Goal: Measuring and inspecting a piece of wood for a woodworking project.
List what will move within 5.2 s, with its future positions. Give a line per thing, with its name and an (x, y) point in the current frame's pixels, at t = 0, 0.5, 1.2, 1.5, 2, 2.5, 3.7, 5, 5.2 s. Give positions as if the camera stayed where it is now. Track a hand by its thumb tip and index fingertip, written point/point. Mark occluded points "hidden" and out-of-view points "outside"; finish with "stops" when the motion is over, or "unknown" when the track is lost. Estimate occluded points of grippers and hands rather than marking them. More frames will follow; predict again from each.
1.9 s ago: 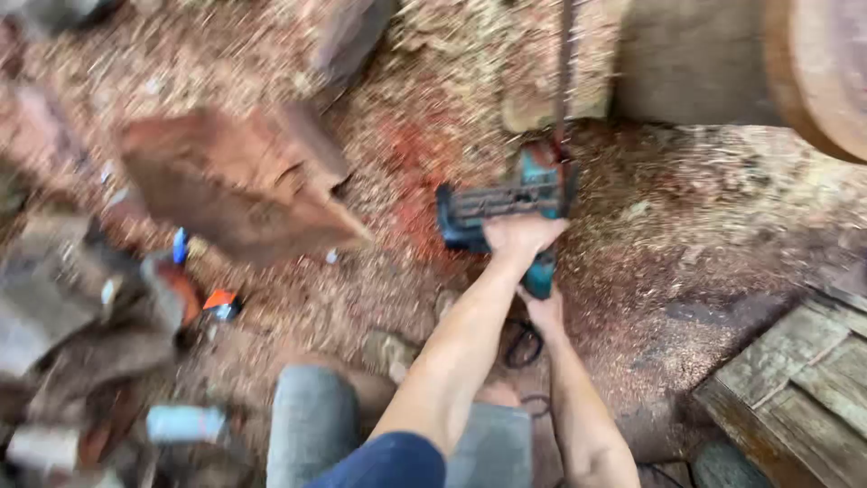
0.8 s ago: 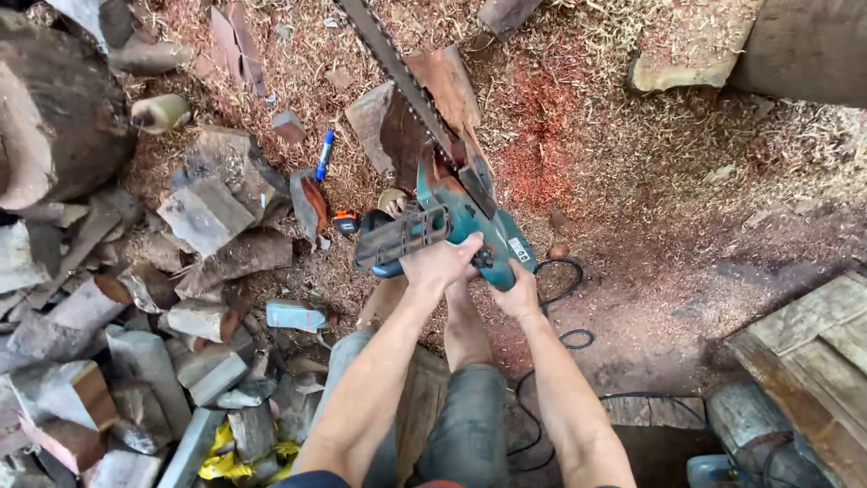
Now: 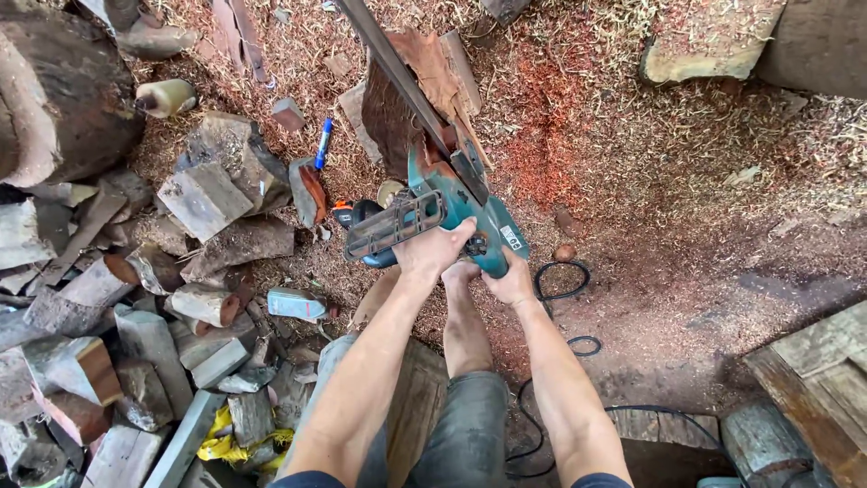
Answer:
teal corded electric chainsaw: (451, 190) (452, 195) (442, 189) (436, 191) (433, 194) (434, 193) (436, 189) (444, 184) (442, 182)

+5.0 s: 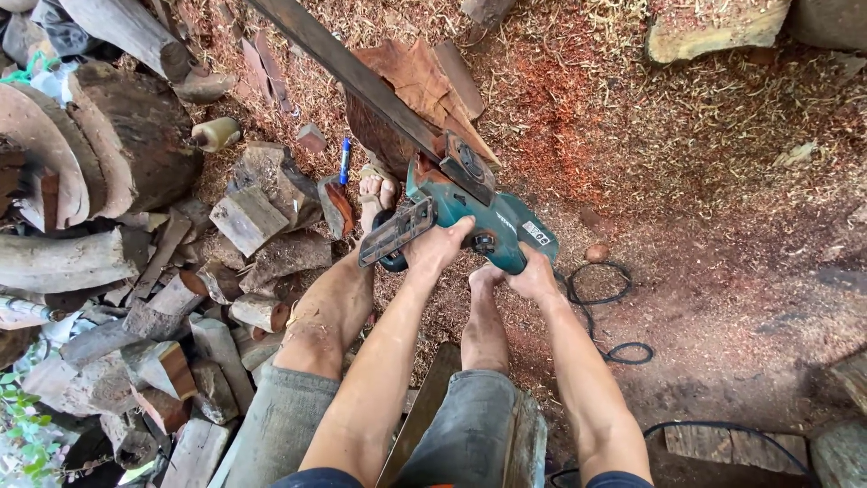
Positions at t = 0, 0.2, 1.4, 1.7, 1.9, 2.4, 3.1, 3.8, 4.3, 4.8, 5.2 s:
teal corded electric chainsaw: (450, 194) (449, 192) (454, 172) (456, 170) (459, 168) (453, 162) (450, 161) (446, 157) stops
left hand: (473, 222)/(441, 219) (471, 222)/(440, 225) (473, 194)/(436, 198) (475, 191)/(438, 195) (476, 191)/(441, 193) (471, 186)/(432, 188) (468, 184)/(429, 188) (461, 181)/(421, 186) (455, 177)/(430, 200) stops

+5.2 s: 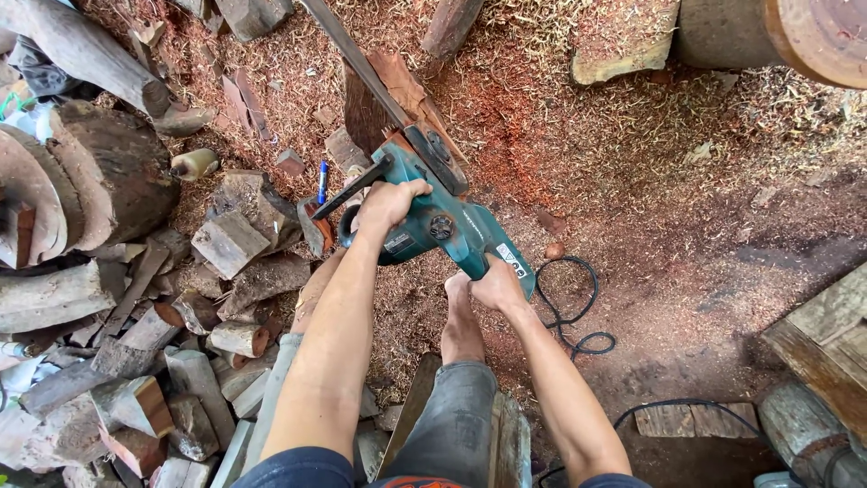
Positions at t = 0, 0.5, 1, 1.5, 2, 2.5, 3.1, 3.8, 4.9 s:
teal corded electric chainsaw: (413, 169) (413, 167) (414, 169) (415, 169) (424, 178) (441, 196) (446, 201) (445, 202) (445, 187)
left hand: (428, 188)/(408, 211) (428, 186)/(410, 208) (427, 186)/(411, 208) (429, 185)/(413, 205) (436, 196)/(418, 216) (455, 213)/(429, 222) (463, 222)/(444, 227) (463, 222)/(444, 227) (457, 204)/(437, 225)
right hand: (468, 280)/(476, 267) (470, 283)/(476, 270) (471, 286)/(477, 275) (470, 286)/(478, 278) (474, 293)/(481, 282) (489, 295)/(493, 277) (493, 290)/(495, 273) (492, 292)/(498, 274) (490, 296)/(492, 280)

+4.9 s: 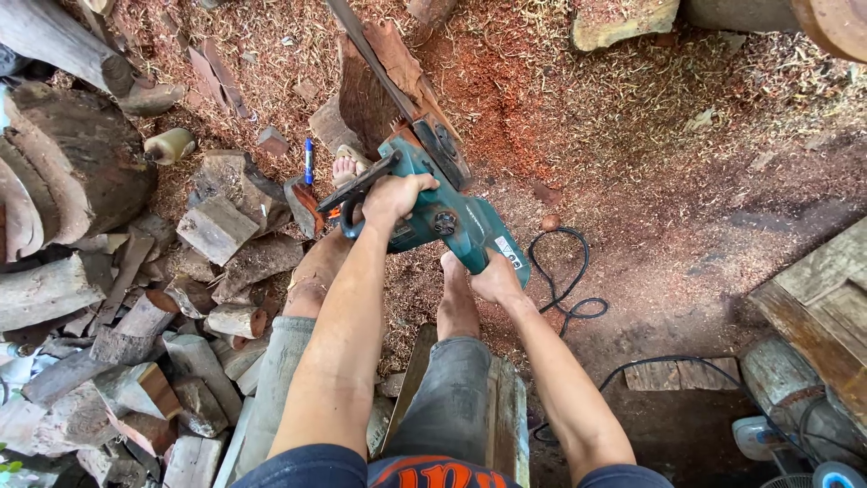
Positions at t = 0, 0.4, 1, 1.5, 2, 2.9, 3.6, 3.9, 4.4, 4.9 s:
teal corded electric chainsaw: (420, 164) (415, 161) (411, 157) (411, 162) (420, 167) (436, 175) (437, 175) (433, 169) (424, 155) (427, 151)
left hand: (434, 183)/(415, 206) (430, 179)/(412, 201) (423, 173)/(405, 192) (424, 176)/(406, 194) (433, 183)/(412, 202) (456, 191)/(433, 196) (455, 190)/(435, 195) (449, 185)/(429, 192) (440, 168)/(421, 194) (441, 161)/(419, 188)
right hand: (475, 274)/(477, 258) (465, 277)/(468, 263) (466, 280)/(466, 265) (467, 281)/(469, 264) (474, 273)/(473, 252) (483, 259)/(487, 240) (487, 264)/(489, 246) (485, 268)/(487, 245) (478, 276)/(477, 249) (455, 274)/(482, 255)

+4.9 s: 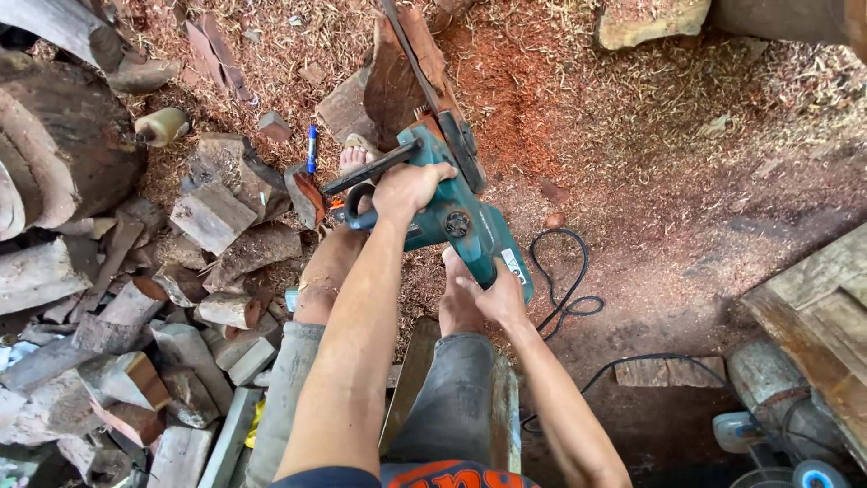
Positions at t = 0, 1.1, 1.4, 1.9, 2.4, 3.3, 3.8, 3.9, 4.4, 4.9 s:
teal corded electric chainsaw: (436, 156) (428, 174) (427, 177) (427, 178) (435, 175) (433, 177) (436, 181) (436, 181) (441, 190) (442, 194)
left hand: (453, 172)/(427, 196) (448, 193)/(414, 198) (446, 196)/(416, 195) (446, 196)/(410, 201) (453, 192)/(414, 195) (449, 192)/(415, 202) (454, 197)/(420, 205) (454, 199)/(421, 205) (461, 206)/(437, 212) (464, 211)/(438, 212)
right hand: (458, 283)/(486, 264) (475, 276)/(481, 260) (469, 278)/(481, 261) (464, 292)/(482, 272) (469, 297)/(478, 280) (472, 299)/(479, 284) (474, 294)/(484, 275) (474, 293)/(483, 273) (477, 283)/(486, 266) (476, 282)/(487, 262)

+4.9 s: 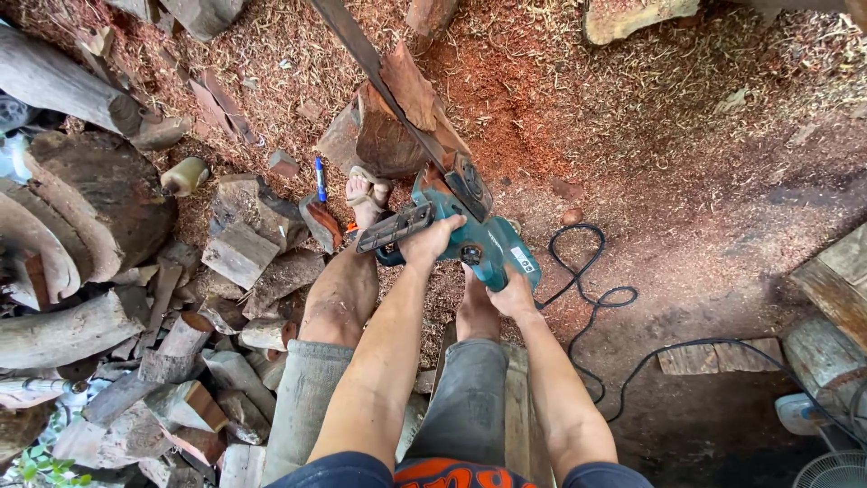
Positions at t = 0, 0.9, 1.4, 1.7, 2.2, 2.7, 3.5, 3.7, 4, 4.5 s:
teal corded electric chainsaw: (443, 205) (431, 190) (430, 185) (433, 187) (432, 189) (432, 185) (430, 184) stops
left hand: (463, 219)/(440, 222) (449, 206)/(427, 219) (447, 201)/(428, 219) (448, 198)/(428, 216) (446, 202)/(419, 213) (447, 198)/(425, 209) (449, 196)/(427, 205) (446, 198)/(424, 211) stops
right hand: (488, 287)/(497, 266) (477, 292)/(482, 278) (476, 293)/(483, 274) (484, 280)/(489, 260) (483, 274)/(489, 244) (483, 284)/(488, 257) (477, 292)/(484, 263) (476, 291)/(484, 261) (477, 283)/(486, 255) (476, 278)/(483, 251)

